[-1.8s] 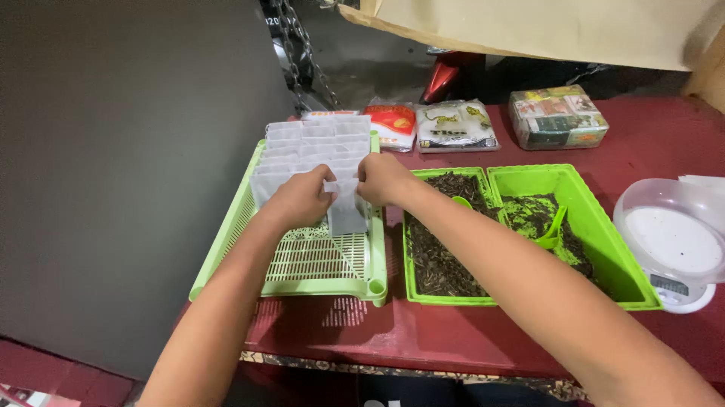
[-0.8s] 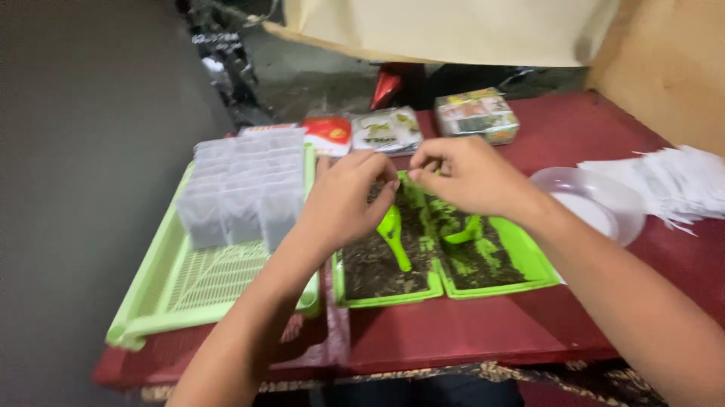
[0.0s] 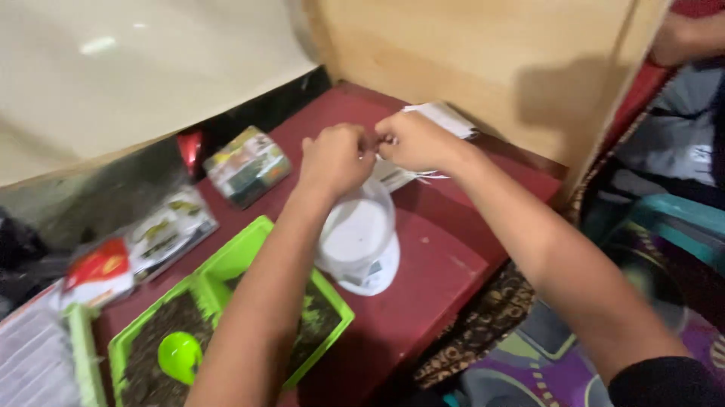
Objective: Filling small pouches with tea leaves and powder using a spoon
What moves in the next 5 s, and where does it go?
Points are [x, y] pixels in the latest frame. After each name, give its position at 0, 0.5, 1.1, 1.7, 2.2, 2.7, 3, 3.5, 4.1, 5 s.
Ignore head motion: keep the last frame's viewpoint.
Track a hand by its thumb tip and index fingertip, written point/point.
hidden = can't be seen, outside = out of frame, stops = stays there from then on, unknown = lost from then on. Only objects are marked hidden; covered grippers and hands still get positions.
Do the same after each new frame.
white drawstring tea pouch: hidden hidden hidden [448, 128] [418, 126] [175, 222] [91, 261] [126, 251] [152, 258] [154, 259]
left hand: [371, 154]/[368, 156] [408, 153]/[403, 154] [432, 136]/[431, 138] [425, 125]/[428, 126] [381, 152]/[378, 136] [199, 247]/[165, 187] [104, 269]/[85, 258] [142, 248]/[125, 251] [171, 257]/[150, 253] [194, 283]/[160, 218]
right hand: [383, 150]/[380, 148] [428, 156]/[426, 153] [448, 141]/[446, 137] [449, 141]/[445, 128] [428, 129]/[421, 118] [191, 203]/[181, 209] [107, 256]/[124, 259] [160, 251]/[140, 240] [192, 252]/[179, 257] [189, 245]/[161, 250]

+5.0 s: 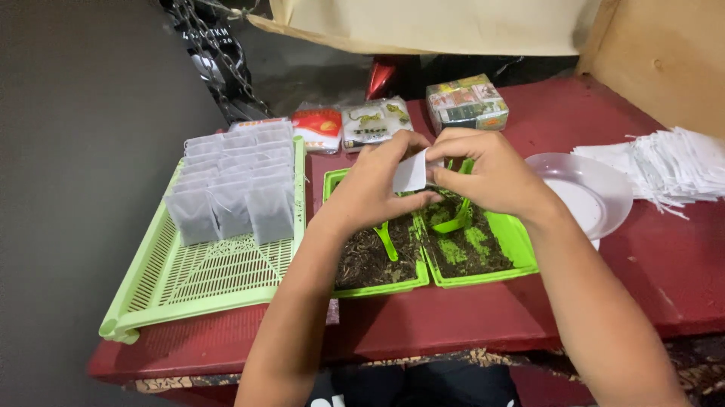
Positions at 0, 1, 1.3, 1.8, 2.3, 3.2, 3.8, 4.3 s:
green plastic spoon: [457, 220] [457, 220] [457, 220] [457, 220] [457, 220] [433, 171] [456, 190] [450, 181]
left hand: [433, 201]/[431, 143] [411, 196]/[415, 170] [414, 197]/[415, 169] [413, 201]/[414, 172] [408, 198]/[411, 169] [410, 188]/[407, 159] stops
right hand: [435, 172]/[419, 167] [436, 174]/[430, 168] [445, 180]/[418, 171] [443, 192]/[416, 193] [448, 174]/[432, 184] [440, 183]/[441, 177] [476, 201]/[454, 168] [470, 182]/[459, 158]

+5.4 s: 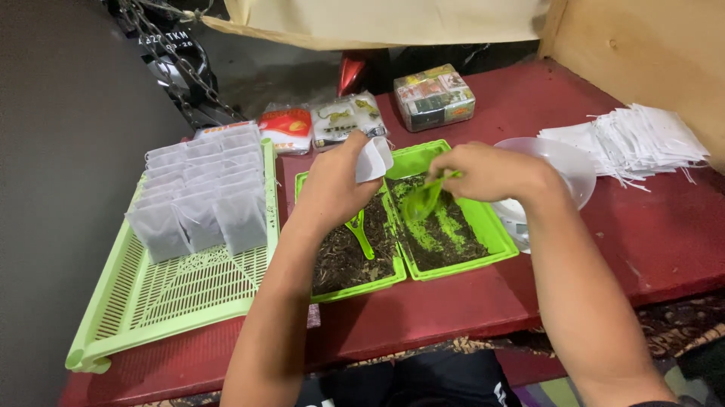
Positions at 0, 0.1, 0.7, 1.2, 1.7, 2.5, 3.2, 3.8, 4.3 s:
green plastic spoon: [425, 199] [421, 184] [412, 168] [445, 243] [448, 212] [429, 195] [417, 194] [433, 186] hidden
right hand: [444, 178]/[424, 174] [442, 178]/[426, 168] [435, 172]/[433, 169] [463, 231]/[447, 233] [482, 222]/[476, 219] [464, 207]/[455, 203] [443, 201]/[437, 200] [476, 189]/[452, 182] [498, 250]/[491, 257]

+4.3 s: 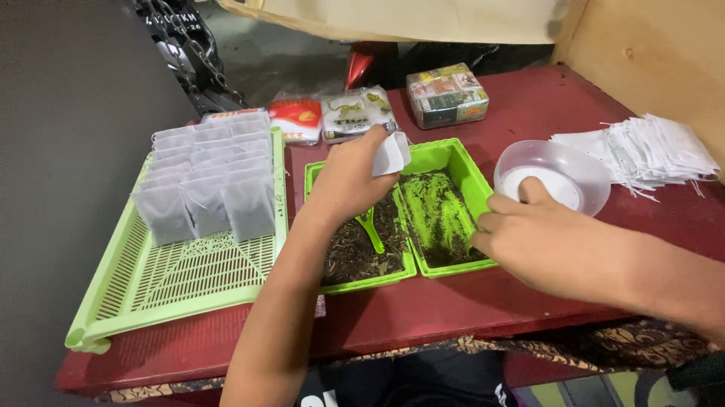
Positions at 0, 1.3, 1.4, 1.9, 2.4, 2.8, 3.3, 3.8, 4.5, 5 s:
white drawstring tea pouch: [391, 155] [387, 153] [388, 153] [393, 160] [395, 167] [395, 170] [396, 169] [377, 152] [374, 146] [387, 161]
green plastic spoon: hidden [440, 229] [439, 227] [446, 211] [461, 152] [439, 150] [423, 140] [383, 136] [460, 113] [455, 205]
left hand: [390, 177]/[382, 152] [390, 172]/[383, 146] [392, 173]/[384, 147] [396, 180]/[389, 153] [397, 190]/[393, 161] [400, 192]/[398, 161] [403, 192]/[396, 159] [403, 165]/[380, 147] [389, 159]/[378, 147] [396, 182]/[396, 156]
right hand: [508, 248]/[500, 255] [422, 203]/[432, 222] [424, 201]/[428, 222] [443, 180]/[456, 198] [477, 105]/[475, 122] [452, 115]/[448, 129] [425, 121]/[417, 131] [399, 136]/[385, 137] [489, 102]/[480, 90] [460, 199]/[451, 193]

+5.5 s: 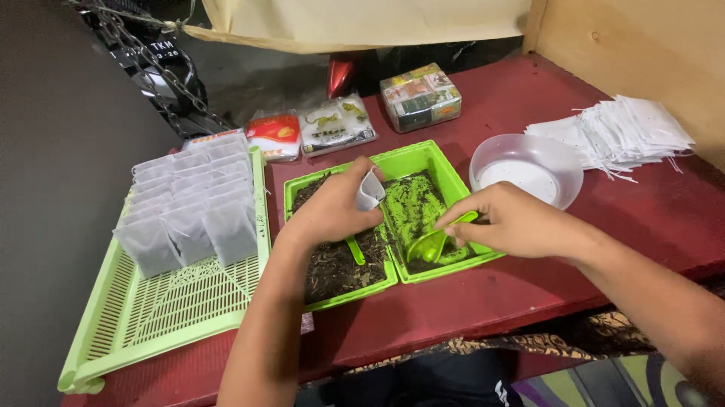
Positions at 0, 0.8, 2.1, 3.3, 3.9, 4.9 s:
white drawstring tea pouch: [369, 191] [371, 205] [372, 205] [364, 182] [353, 172] [352, 169]
green plastic spoon: [434, 242] [454, 240] [431, 217] [407, 145] [383, 153] [403, 119]
left hand: [380, 217]/[380, 181] [374, 238]/[371, 187] [373, 227]/[373, 197] [377, 206]/[369, 178] [380, 196]/[356, 171] [374, 184]/[361, 162]
right hand: [460, 235]/[440, 232] [464, 226]/[460, 227] [440, 188]/[439, 193] [422, 111]/[420, 114] [392, 140]/[379, 133] [436, 106]/[424, 93]

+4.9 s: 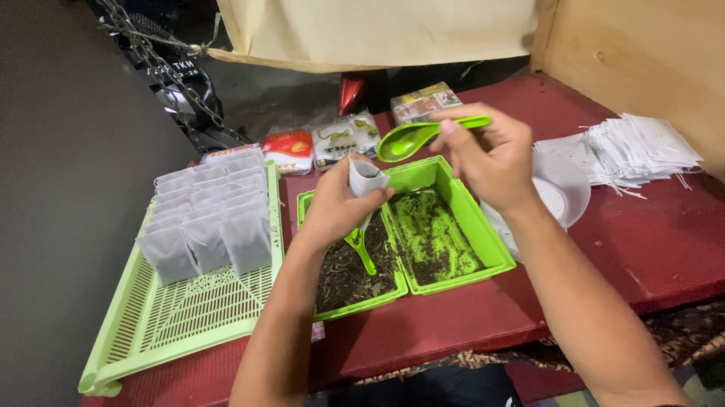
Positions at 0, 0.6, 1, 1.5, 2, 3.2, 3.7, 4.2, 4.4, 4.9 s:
white drawstring tea pouch: [366, 182] [339, 170] [353, 178] [375, 176] [389, 167] [375, 183] [321, 147] [321, 145] [317, 144] [324, 146]
green plastic spoon: [416, 136] [435, 193] [421, 216] [432, 202] [448, 190] [441, 203] [399, 190] [360, 167] [354, 173] [358, 184]
left hand: [387, 196]/[375, 176] [370, 163]/[347, 157] [385, 179]/[370, 168] [395, 184]/[380, 157] [377, 167]/[361, 167] [401, 209]/[408, 192] [357, 161]/[356, 145] [353, 158]/[350, 147] stops
right hand: [447, 123]/[436, 112] [426, 145]/[418, 158] [393, 197]/[384, 185] [404, 177]/[400, 174] [418, 158]/[415, 158] [419, 158]/[415, 174] [407, 166]/[401, 166] [360, 155]/[356, 158] [358, 171]/[359, 169] [356, 165]/[359, 180]

